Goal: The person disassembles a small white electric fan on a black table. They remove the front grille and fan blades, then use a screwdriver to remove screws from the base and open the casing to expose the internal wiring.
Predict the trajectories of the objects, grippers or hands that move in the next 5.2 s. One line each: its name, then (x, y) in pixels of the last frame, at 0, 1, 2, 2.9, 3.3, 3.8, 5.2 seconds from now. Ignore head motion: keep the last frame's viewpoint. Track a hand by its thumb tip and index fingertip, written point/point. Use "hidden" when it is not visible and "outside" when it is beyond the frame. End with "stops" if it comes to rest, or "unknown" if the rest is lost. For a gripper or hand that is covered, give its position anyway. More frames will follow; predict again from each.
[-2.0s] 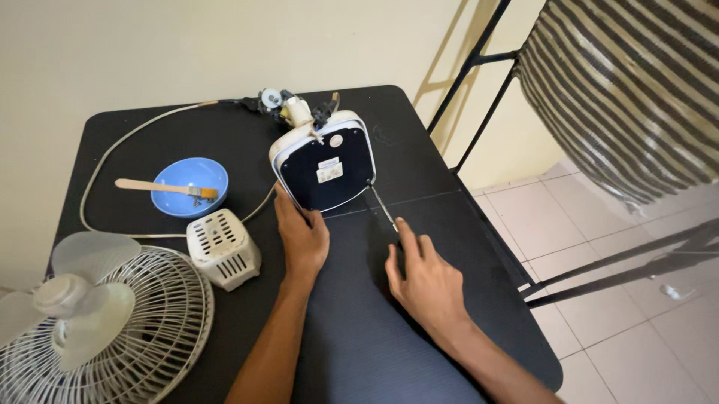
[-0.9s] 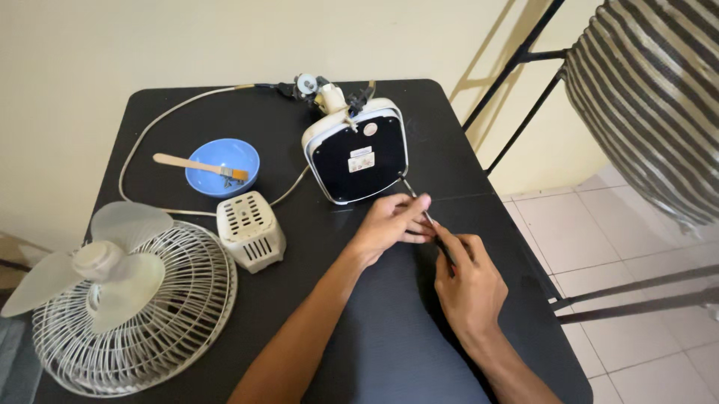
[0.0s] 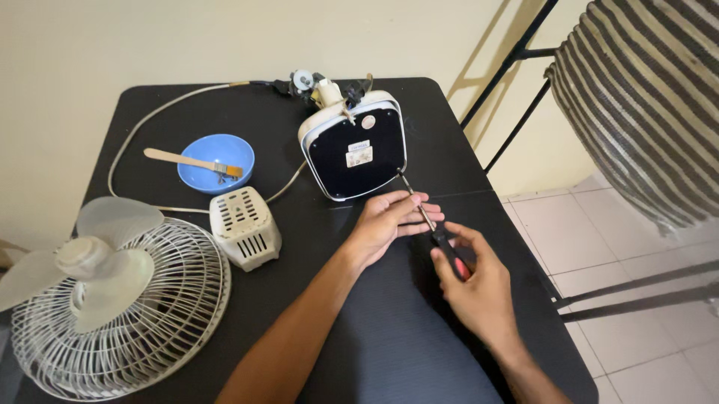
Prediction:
screwdriver with black and red handle: (434, 229) (433, 225) (437, 227) (434, 229) (442, 226) (455, 229) (246, 197)
small metal screw: (400, 171) (395, 171) (399, 171) (397, 171) (402, 180) (400, 188) hidden
left hand: (414, 197)/(427, 198) (415, 196)/(427, 197) (415, 192)/(429, 192) (401, 185)/(416, 178) (396, 168)/(409, 172) (399, 175)/(408, 184) (183, 179)/(181, 172)
right hand: (437, 253)/(448, 225) (442, 250)/(453, 222) (444, 252)/(460, 224) (454, 245)/(440, 237) (458, 245)/(453, 228) (470, 248)/(468, 229) (273, 216)/(266, 190)

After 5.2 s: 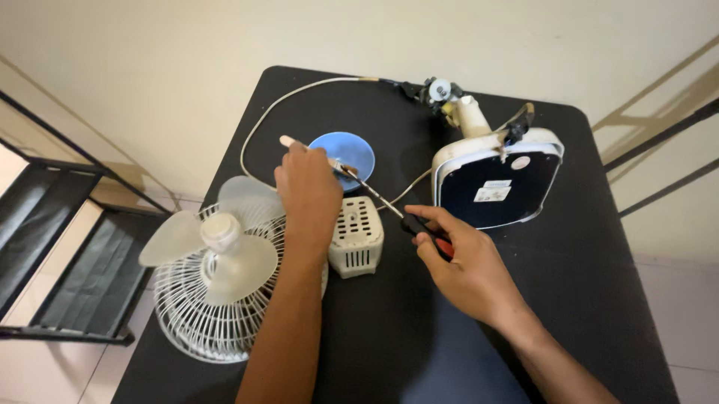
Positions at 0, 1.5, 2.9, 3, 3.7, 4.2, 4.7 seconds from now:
screwdriver with black and red handle: (402, 217) (444, 260) (452, 265) (451, 266) (459, 264) stops
white fan body: (488, 163) (488, 151) (488, 150) (488, 149) (494, 144) stops
left hand: (325, 175)/(324, 167) (480, 173)/(496, 152) (480, 161)/(494, 140) (481, 161)/(492, 140) (490, 179)/(503, 144) (495, 173)/(502, 142) (493, 168)/(504, 137)
right hand: (416, 237)/(410, 207) (448, 278)/(441, 253) (445, 281)/(443, 254) (444, 281)/(442, 255) (529, 216)/(537, 192) (542, 173)/(535, 147) (536, 159)/(534, 139)

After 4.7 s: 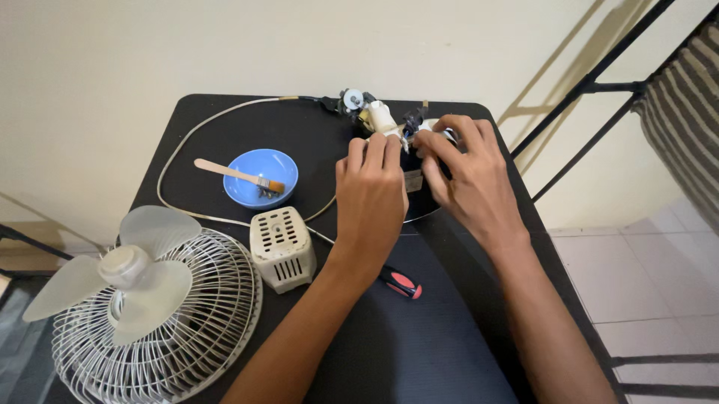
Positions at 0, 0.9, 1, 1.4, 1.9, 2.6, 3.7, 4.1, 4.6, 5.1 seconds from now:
black base cover with stickers: (413, 181) (411, 183) (412, 183) (412, 183) (416, 186) (425, 200) (513, 207) (493, 193) (485, 192) (487, 205)
left hand: (393, 169)/(395, 138) (390, 172)/(393, 146) (391, 171)/(394, 144) (391, 171)/(394, 144) (399, 168)/(397, 152) (404, 176)/(398, 169) (487, 224)/(471, 188) (494, 246)/(483, 209) (481, 228)/(469, 214) (397, 261)/(387, 228)
right hand: (427, 156)/(419, 137) (427, 151)/(418, 135) (429, 147)/(420, 134) (429, 144)/(421, 133) (434, 146)/(427, 137) (448, 172)/(454, 158) (539, 172)/(529, 159) (525, 171)/(521, 161) (502, 177)/(496, 164) (417, 252)/(410, 246)

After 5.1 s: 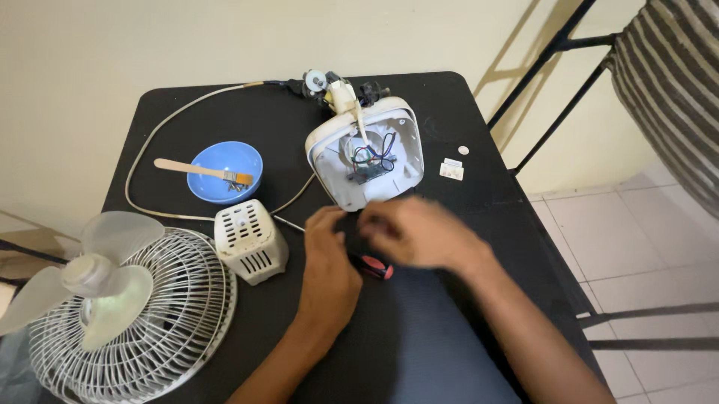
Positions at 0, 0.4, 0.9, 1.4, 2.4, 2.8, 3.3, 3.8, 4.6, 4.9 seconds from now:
screwdriver with black and red handle: (351, 255) (376, 251) (450, 219) (445, 218) (443, 219) (443, 219) (433, 224) (422, 219) (423, 218) (428, 220)
left hand: (356, 241)/(342, 209) (330, 215)/(291, 184) (342, 195)/(325, 168) (338, 196)/(323, 167) (338, 195)/(321, 163) (339, 196)/(318, 163) (339, 196)/(315, 161) (340, 197)/(306, 163) (415, 201)/(422, 213) (418, 205)/(432, 209)
right hand: (379, 231)/(373, 225) (391, 269)/(396, 249) (462, 238)/(472, 224) (457, 239)/(469, 223) (453, 241)/(463, 226) (453, 240)/(463, 227) (440, 249)/(453, 228) (438, 258)/(423, 223) (433, 260)/(414, 239) (439, 243)/(451, 214)

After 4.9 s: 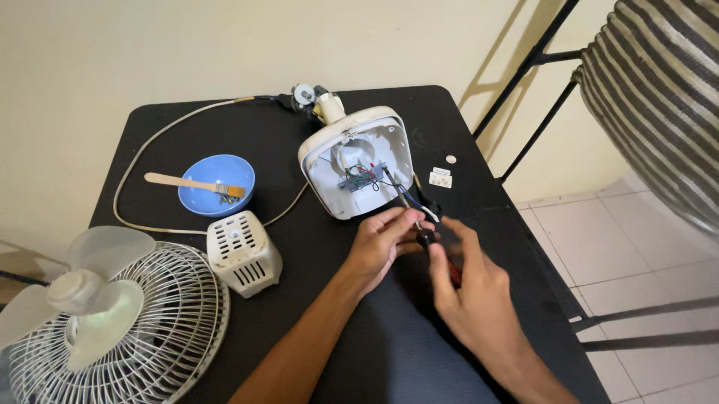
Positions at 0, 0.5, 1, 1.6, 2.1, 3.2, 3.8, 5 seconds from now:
screwdriver with black and red handle: (420, 229) (417, 229) (426, 225) (427, 227) (419, 236) (409, 242) (403, 247) (414, 277)
small metal screw: (384, 168) (381, 171) (385, 167) (383, 169) (385, 170) (386, 172) (387, 174) (376, 206)
left hand: (410, 214)/(423, 219) (409, 219)/(428, 225) (419, 216)/(429, 220) (415, 216)/(427, 216) (409, 212)/(425, 214) (397, 204)/(414, 205) (391, 205)/(415, 199) (368, 202)/(381, 202)
right hand: (431, 250)/(442, 222) (422, 265)/(444, 230) (435, 258)/(451, 226) (433, 260)/(449, 233) (423, 269)/(445, 241) (412, 267)/(411, 270) (407, 270)/(409, 268) (419, 300)/(422, 294)

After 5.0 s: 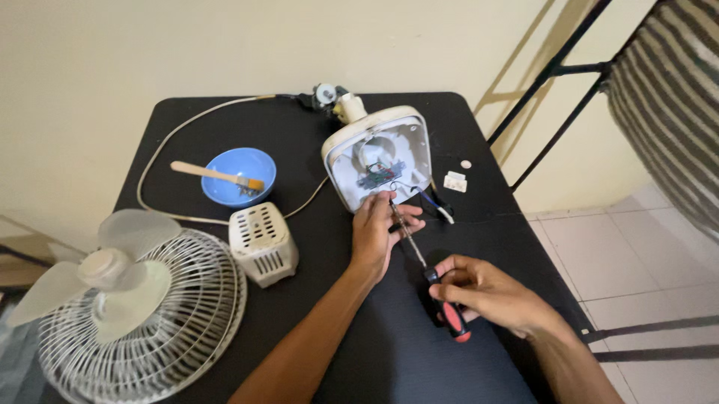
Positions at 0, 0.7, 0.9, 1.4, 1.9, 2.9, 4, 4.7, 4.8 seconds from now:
screwdriver with black and red handle: (426, 267) (355, 241) (314, 220) (301, 233) (359, 244) (397, 252) (388, 245) (383, 247) (389, 246)
left hand: (383, 194)/(395, 195) (276, 161)/(279, 166) (228, 164)/(220, 165) (227, 188)/(220, 180) (287, 162)/(287, 145) (347, 200)/(335, 180) (346, 201)/(332, 178) stops
right hand: (431, 289)/(433, 284) (367, 263)/(362, 248) (322, 240)/(323, 228) (311, 250)/(308, 239) (363, 270)/(365, 249) (404, 261)/(399, 250) (403, 254)/(390, 238) (383, 263)/(382, 243) (390, 268)/(393, 243)

